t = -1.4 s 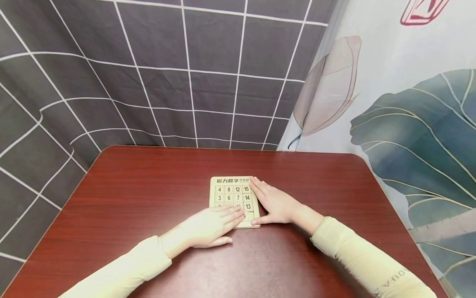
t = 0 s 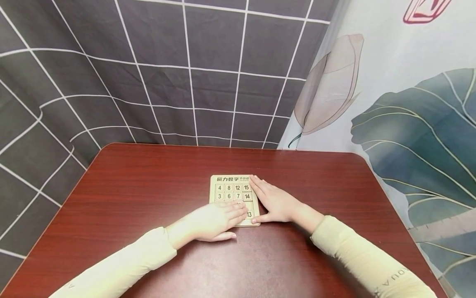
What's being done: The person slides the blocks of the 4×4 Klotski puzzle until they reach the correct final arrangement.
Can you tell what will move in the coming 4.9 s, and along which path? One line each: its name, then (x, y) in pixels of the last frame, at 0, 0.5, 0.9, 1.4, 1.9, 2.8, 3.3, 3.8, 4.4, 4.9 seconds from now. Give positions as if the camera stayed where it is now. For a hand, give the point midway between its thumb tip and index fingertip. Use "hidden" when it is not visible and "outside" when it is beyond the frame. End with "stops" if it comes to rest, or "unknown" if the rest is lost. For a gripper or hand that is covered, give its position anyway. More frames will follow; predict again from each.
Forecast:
left hand: (245, 225) (247, 209) (248, 218) (246, 197) (247, 207) (245, 199) (230, 195) (232, 197) (219, 195) (224, 197)

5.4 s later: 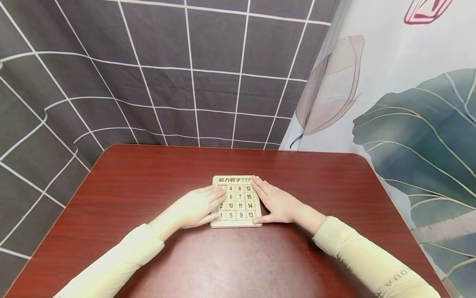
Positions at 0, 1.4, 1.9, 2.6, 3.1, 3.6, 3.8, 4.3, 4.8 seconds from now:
number 1 wooden tile: (221, 216) (221, 216) (221, 216) (221, 206) stops
number 5 wooden tile: (231, 216) (231, 216) (231, 216) (231, 216) (230, 216) (221, 216) hidden hidden hidden
left hand: (225, 206) (219, 212) (219, 215) (220, 219) (228, 231) (221, 229) (232, 230) (234, 232) (244, 230)

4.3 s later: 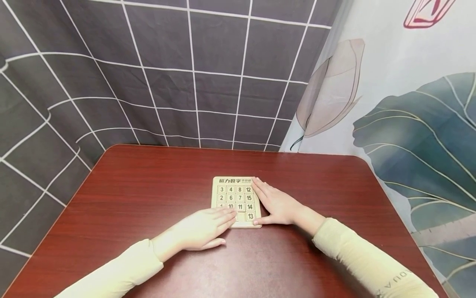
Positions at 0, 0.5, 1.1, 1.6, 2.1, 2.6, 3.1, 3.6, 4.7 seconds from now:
number 13 wooden tile: (251, 217) (250, 216) (241, 217) stops
left hand: (234, 232) (243, 231) (236, 230) (248, 219) (246, 230) (248, 210) (248, 217) (249, 201) (241, 199)

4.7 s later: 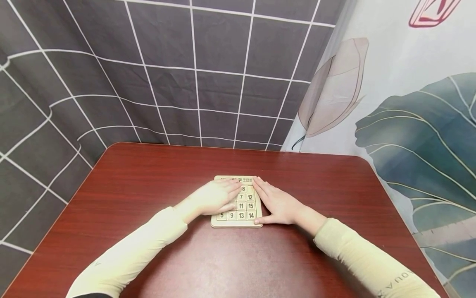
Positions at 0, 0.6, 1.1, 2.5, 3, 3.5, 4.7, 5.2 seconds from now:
number 5 wooden tile: (222, 215) (222, 215) (222, 215) (222, 215) (222, 215) (222, 215) (221, 214) (222, 205)
left hand: (242, 198) (241, 199) (233, 198) (237, 200) (222, 206) (222, 200) (220, 229) (221, 221)

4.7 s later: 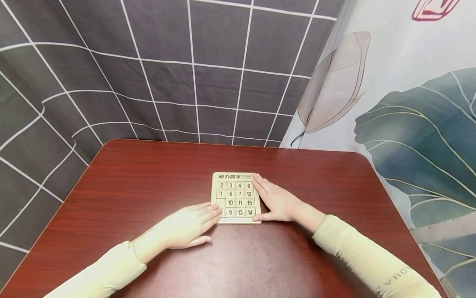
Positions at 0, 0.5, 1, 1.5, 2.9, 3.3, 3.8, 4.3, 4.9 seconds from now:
number 14 wooden tile: (250, 213) (250, 213) (250, 213) (250, 213) hidden (241, 213) hidden hidden (240, 213)
number 15 wooden tile: (249, 203) (249, 203) (249, 203) (249, 203) (249, 203) (249, 203) (250, 203) (250, 213) (250, 213)
left hand: (219, 227) (219, 218) (228, 227) (220, 227) (248, 226) (240, 226) (247, 215) (247, 225) (248, 206)

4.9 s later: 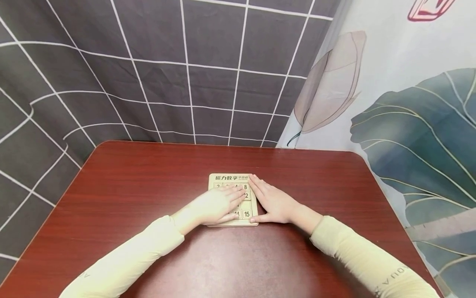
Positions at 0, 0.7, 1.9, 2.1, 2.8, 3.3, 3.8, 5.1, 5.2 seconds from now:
number 2 wooden tile: (218, 187) hidden hidden hidden hidden hidden (220, 187) (228, 187) (228, 187)
left hand: (245, 207) (245, 207) (236, 196) stops

